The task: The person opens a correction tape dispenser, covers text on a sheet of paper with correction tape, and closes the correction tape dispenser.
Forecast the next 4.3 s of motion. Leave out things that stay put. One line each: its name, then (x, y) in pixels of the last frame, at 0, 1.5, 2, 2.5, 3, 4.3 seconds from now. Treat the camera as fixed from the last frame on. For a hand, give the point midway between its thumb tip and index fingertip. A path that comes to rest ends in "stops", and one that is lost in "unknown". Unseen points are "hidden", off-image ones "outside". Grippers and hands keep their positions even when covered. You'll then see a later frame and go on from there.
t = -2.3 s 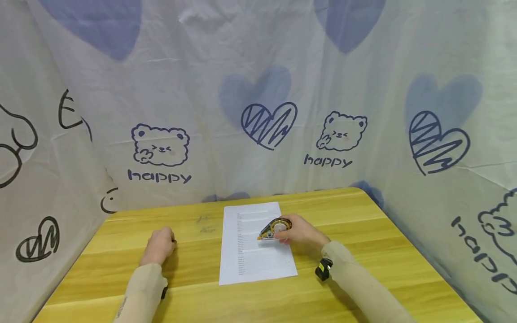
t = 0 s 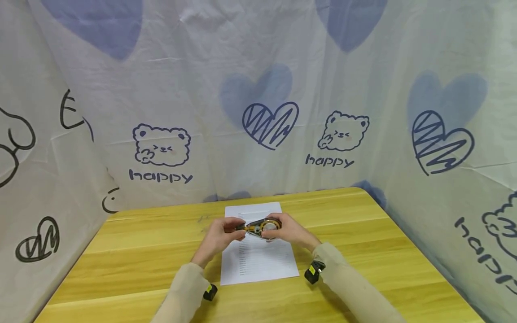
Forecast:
black and yellow correction tape dispenser: (263, 227) (259, 226) (266, 222) (284, 218) (305, 219) hidden
small dark dispenser cap: (240, 227) (247, 225) (253, 220) (274, 214) (296, 216) hidden
left hand: (245, 224) (248, 221) (245, 219) (237, 225) (237, 243) unknown
right hand: (259, 226) (253, 224) (262, 220) (281, 216) (301, 218) unknown

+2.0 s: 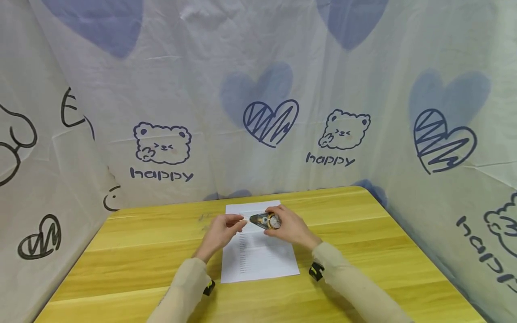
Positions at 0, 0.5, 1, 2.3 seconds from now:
black and yellow correction tape dispenser: (267, 221) (284, 216) (306, 218) hidden
small dark dispenser cap: (254, 219) (275, 213) (297, 215) hidden
left hand: (246, 217) (238, 224) (238, 241) unknown
right hand: (263, 219) (282, 214) (302, 217) unknown

